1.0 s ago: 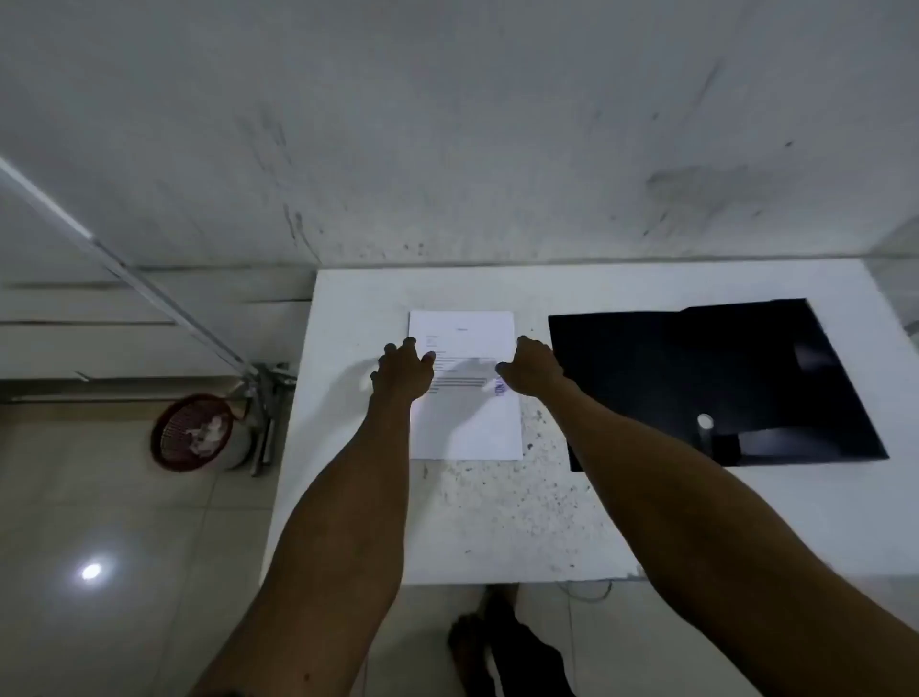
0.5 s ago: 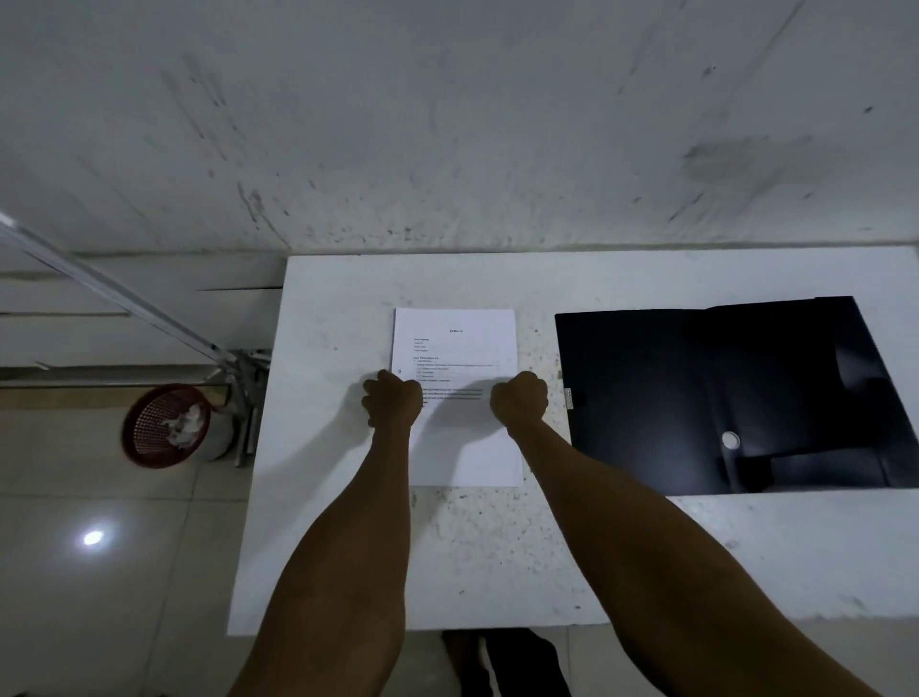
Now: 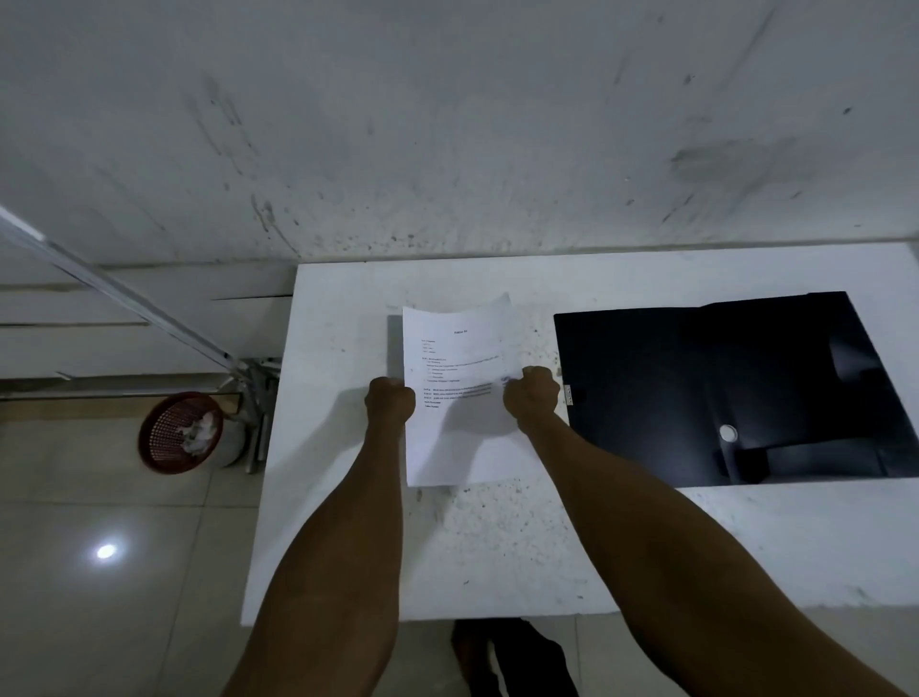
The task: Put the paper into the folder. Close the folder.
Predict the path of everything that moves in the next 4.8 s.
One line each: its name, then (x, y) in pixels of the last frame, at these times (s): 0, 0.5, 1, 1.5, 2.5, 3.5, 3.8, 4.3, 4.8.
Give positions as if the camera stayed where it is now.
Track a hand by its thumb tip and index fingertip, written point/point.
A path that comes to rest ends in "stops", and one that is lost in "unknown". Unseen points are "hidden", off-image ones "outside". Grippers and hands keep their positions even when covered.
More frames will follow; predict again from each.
white printed paper sheet: (462, 394) (581, 401) (697, 398) (702, 386) (792, 383) (788, 385) hidden hidden hidden
black document folder: (727, 391) (727, 391) (727, 391) (731, 392) (715, 390) (747, 390) (834, 380) (811, 385) (816, 386)
left hand: (407, 400)/(413, 405) (527, 394)/(526, 399) (628, 397)/(637, 404) (638, 385)/(647, 389) (724, 375)/(704, 367) (761, 216)/(707, 245) (845, 294)/(822, 280) (792, 414)/(772, 366) (791, 411)/(767, 368)
right hand: (511, 381)/(520, 380) (667, 392)/(647, 385) (863, 417)/(874, 377) (884, 427)/(904, 401) (897, 410)/(890, 400) (896, 416)/(887, 396) outside/(890, 398) (873, 407)/(872, 376) (866, 416)/(870, 379)

